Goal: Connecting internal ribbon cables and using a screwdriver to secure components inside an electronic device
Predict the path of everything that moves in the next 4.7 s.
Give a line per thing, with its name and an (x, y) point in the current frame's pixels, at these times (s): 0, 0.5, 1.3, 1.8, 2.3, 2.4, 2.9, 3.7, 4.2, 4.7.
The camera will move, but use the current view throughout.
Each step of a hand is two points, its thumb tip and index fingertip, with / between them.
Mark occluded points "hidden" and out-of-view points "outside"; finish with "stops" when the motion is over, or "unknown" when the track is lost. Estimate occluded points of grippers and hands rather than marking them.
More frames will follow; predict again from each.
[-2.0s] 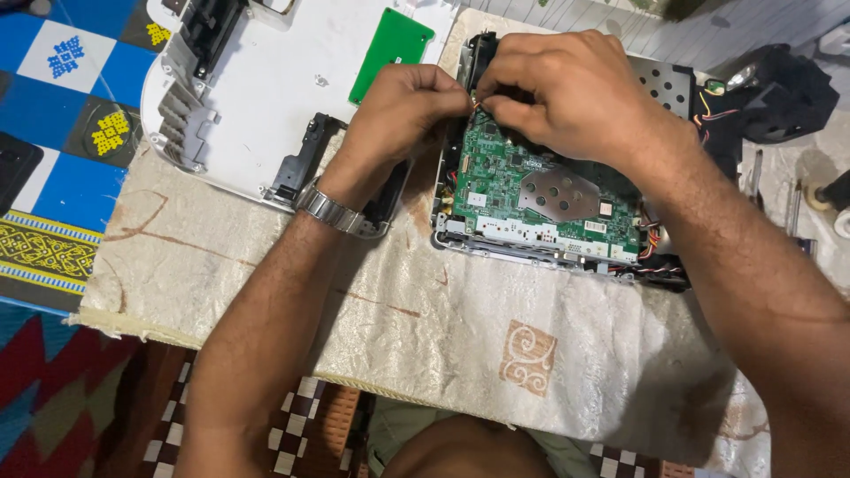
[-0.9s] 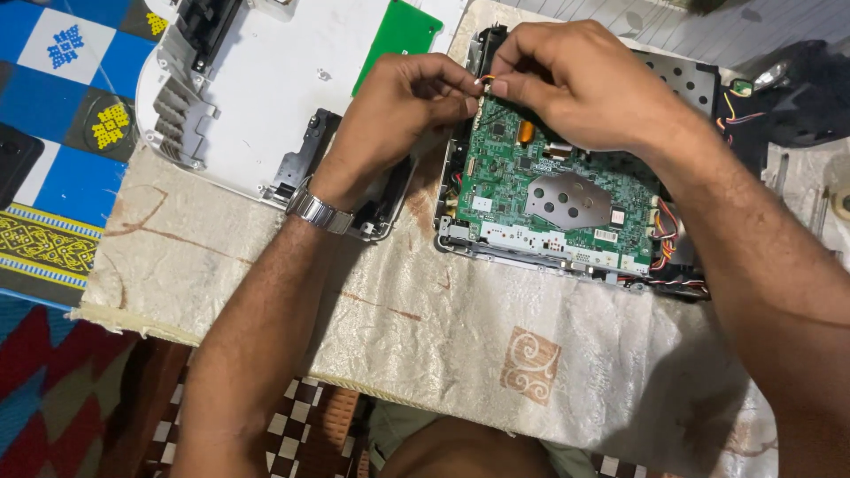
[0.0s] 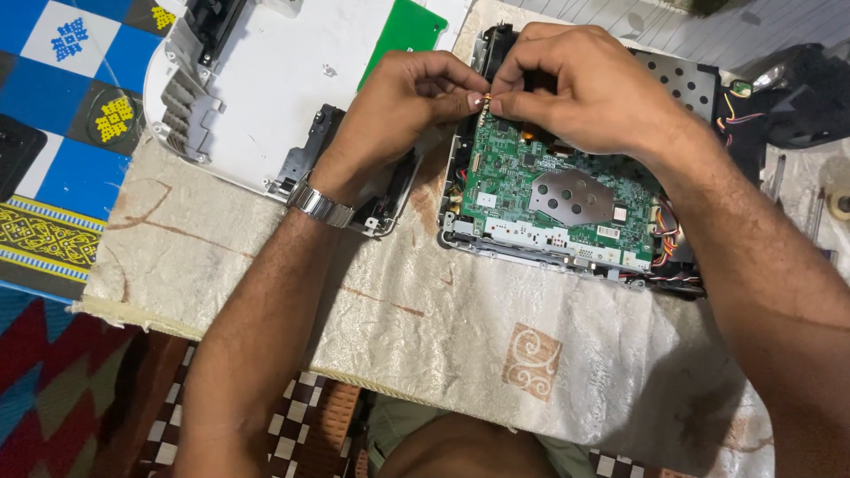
right hand: (490, 108)/(504, 101) (494, 107)/(506, 103) (491, 108)/(504, 103) (495, 107)/(502, 105) (486, 111)/(491, 99) (491, 99)/(495, 87) (500, 93)/(500, 84) (500, 92)/(501, 89) (498, 88)/(499, 84) (499, 84)/(495, 81)

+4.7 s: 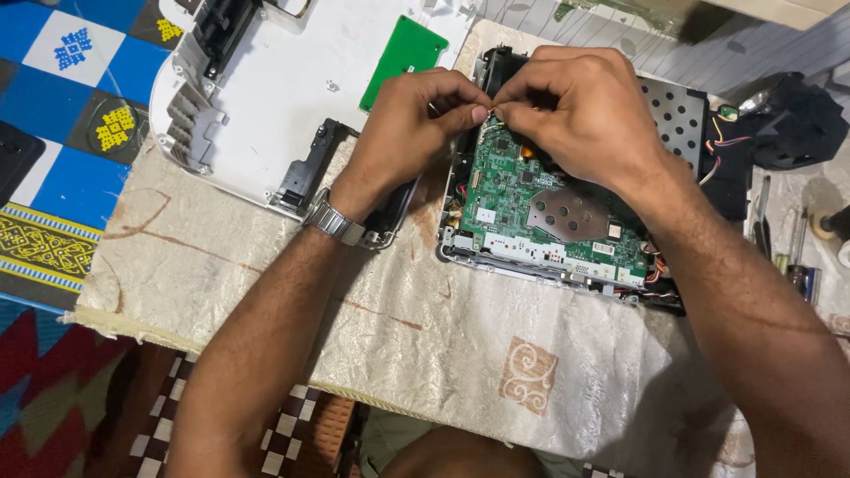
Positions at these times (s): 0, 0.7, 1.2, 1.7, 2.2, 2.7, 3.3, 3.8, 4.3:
left hand: (492, 115)/(489, 109) (465, 128)/(480, 120) (468, 127)/(484, 117) (466, 115)/(490, 107) (491, 110)/(485, 102) (493, 101)/(484, 108) (474, 92)/(465, 106) (481, 116)/(483, 110) (480, 117)/(485, 110)
right hand: (499, 106)/(495, 102) (496, 111)/(494, 108) (487, 118)/(495, 117) (495, 112)/(499, 107) (497, 100)/(495, 94) (492, 104)/(494, 96) (502, 99)/(513, 99) (510, 109)/(511, 114) (507, 110)/(509, 115)

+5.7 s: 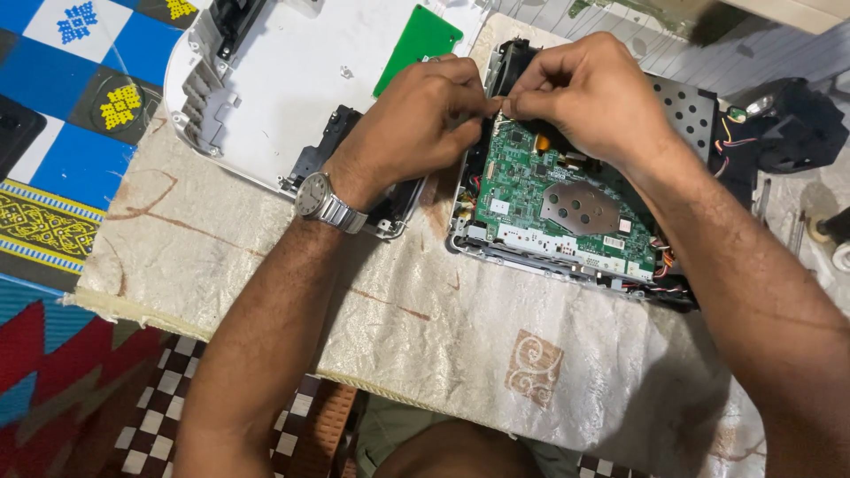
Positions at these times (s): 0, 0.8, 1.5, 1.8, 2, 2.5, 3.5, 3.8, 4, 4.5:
thin multicolored wire bundle with white connector: (503, 105) (507, 109) (502, 113) (501, 114) (502, 115) (502, 106) (533, 97) (528, 88) stops
left hand: (476, 125)/(495, 113) (499, 117)/(490, 116) (494, 112)/(489, 112) (495, 113)/(491, 112) (498, 112)/(491, 111) (497, 113)/(493, 114) (518, 101)/(516, 105) (513, 102)/(517, 82) (520, 98)/(523, 95) (515, 99)/(518, 83)
right hand: (509, 104)/(508, 108) (516, 118)/(515, 109) (518, 114)/(523, 112) (514, 118)/(524, 115) (515, 117)/(527, 114) (502, 118)/(516, 117) (547, 114)/(548, 96) (542, 108)/(550, 92) (542, 108)/(549, 94) (550, 104)/(544, 91)

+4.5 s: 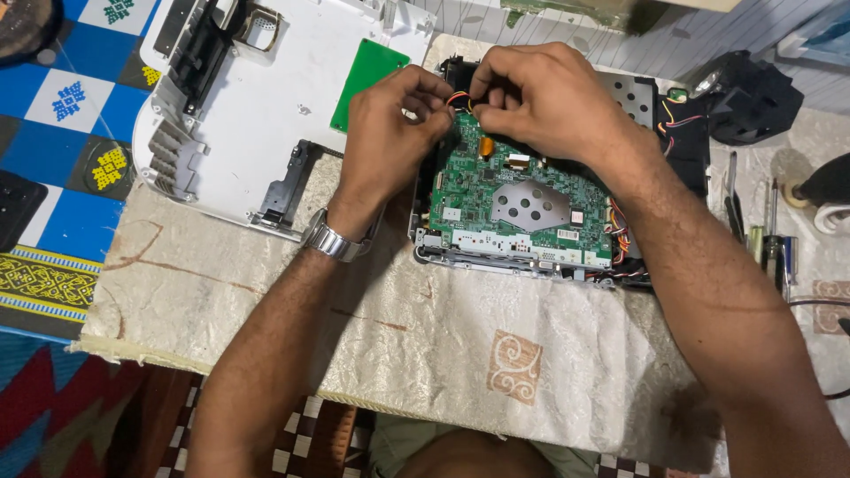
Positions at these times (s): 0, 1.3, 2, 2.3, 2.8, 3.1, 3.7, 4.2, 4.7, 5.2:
thin multicolored wire bundle with white connector: (460, 100) (468, 121) (465, 111) (464, 110) (461, 113) (463, 115) (461, 112) (463, 112) (456, 112) (482, 127)
left hand: (451, 113)/(450, 98) (457, 113)/(452, 116) (445, 111)/(452, 113) (448, 111)/(449, 114) (448, 107)/(453, 110) (452, 112)/(456, 110) (457, 114)/(453, 115) (438, 139)/(446, 105) (457, 123)/(449, 111) (459, 152)/(458, 146)
right hand: (486, 113)/(478, 102) (477, 131)/(466, 116) (478, 128)/(485, 103) (466, 120)/(478, 100) (474, 122)/(476, 102) (478, 127)/(479, 102) (466, 123)/(473, 94) (470, 115)/(468, 110) (467, 108)/(477, 100) (503, 58)/(504, 58)

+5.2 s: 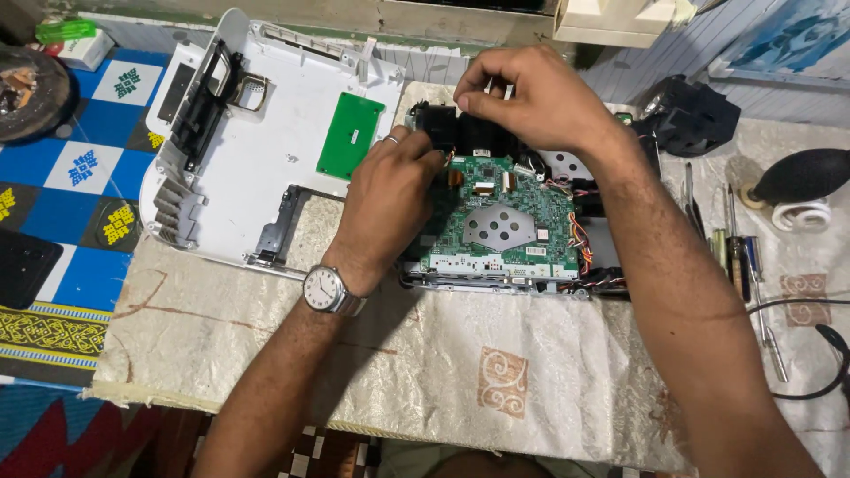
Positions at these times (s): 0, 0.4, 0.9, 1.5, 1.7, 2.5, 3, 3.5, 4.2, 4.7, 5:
yellow-handled screwdriver: (689, 197) (689, 197) (689, 197) (689, 197) (689, 197) (689, 197) (690, 287) (700, 259) (725, 110) (582, 39) (564, 38)
small metal screw: hidden hidden hidden hidden hidden (642, 209) (602, 179) (508, 135) (440, 115) (399, 103) (400, 95)
left hand: (432, 183)/(430, 178) (420, 199)/(440, 187) (411, 203)/(449, 166) (413, 196)/(450, 174) (413, 185)/(459, 157) (633, 210)/(636, 206) (593, 180)/(590, 180) (502, 131)/(501, 124) (427, 105)/(432, 113) (404, 105)/(405, 84) (401, 104)/(405, 82)
right hand: (459, 101)/(461, 101) (534, 55)/(535, 55) (745, 146)/(759, 148) (663, 190)/(660, 186) (682, 184)/(685, 177) (651, 219)/(648, 199) (697, 258)/(697, 258) (679, 244)/(725, 269) (758, 172)/(756, 97) outside outside

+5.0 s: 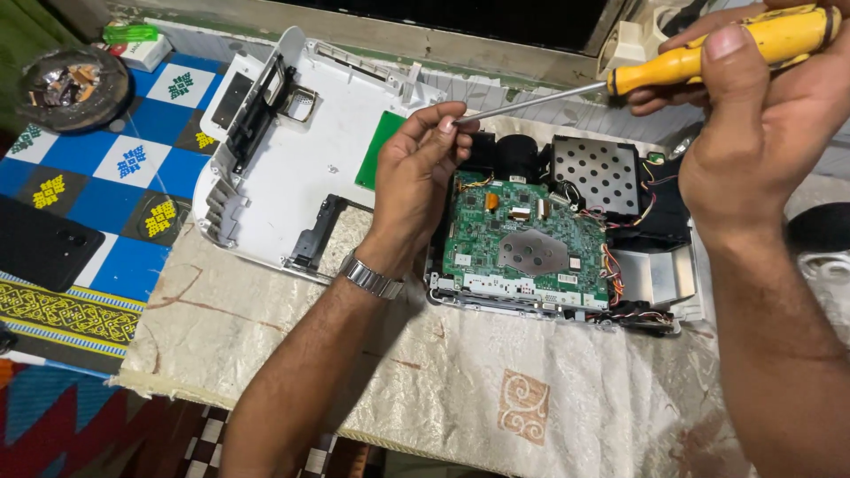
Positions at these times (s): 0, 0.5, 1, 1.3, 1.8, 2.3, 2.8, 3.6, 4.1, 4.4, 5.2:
yellow-handled screwdriver: (619, 82) (621, 79) (635, 59) (661, 52) (543, 76) (512, 80) (494, 78) (475, 86) (480, 88) (483, 88) (467, 83)
small metal screw: (453, 121) (458, 116) (465, 115) (478, 131) (460, 170) (453, 168) hidden hidden hidden hidden hidden
left hand: (453, 128)/(458, 108) (447, 123)/(451, 106) (454, 124)/(456, 102) (470, 137)/(473, 118) (454, 167)/(478, 152) (448, 166)/(471, 151) (468, 160)/(473, 148) (458, 158)/(465, 150) (456, 168)/(467, 136) (533, 244)/(539, 199) (564, 240)/(543, 195)
right hand: (732, 29)/(766, 12) (728, 31)/(683, 56) (702, 30)/(678, 25) (727, 26)/(695, 28) (555, 15)/(581, 29) (515, 35)/(543, 25) (450, 34)/(500, 39) (488, 13)/(492, 46) unknown

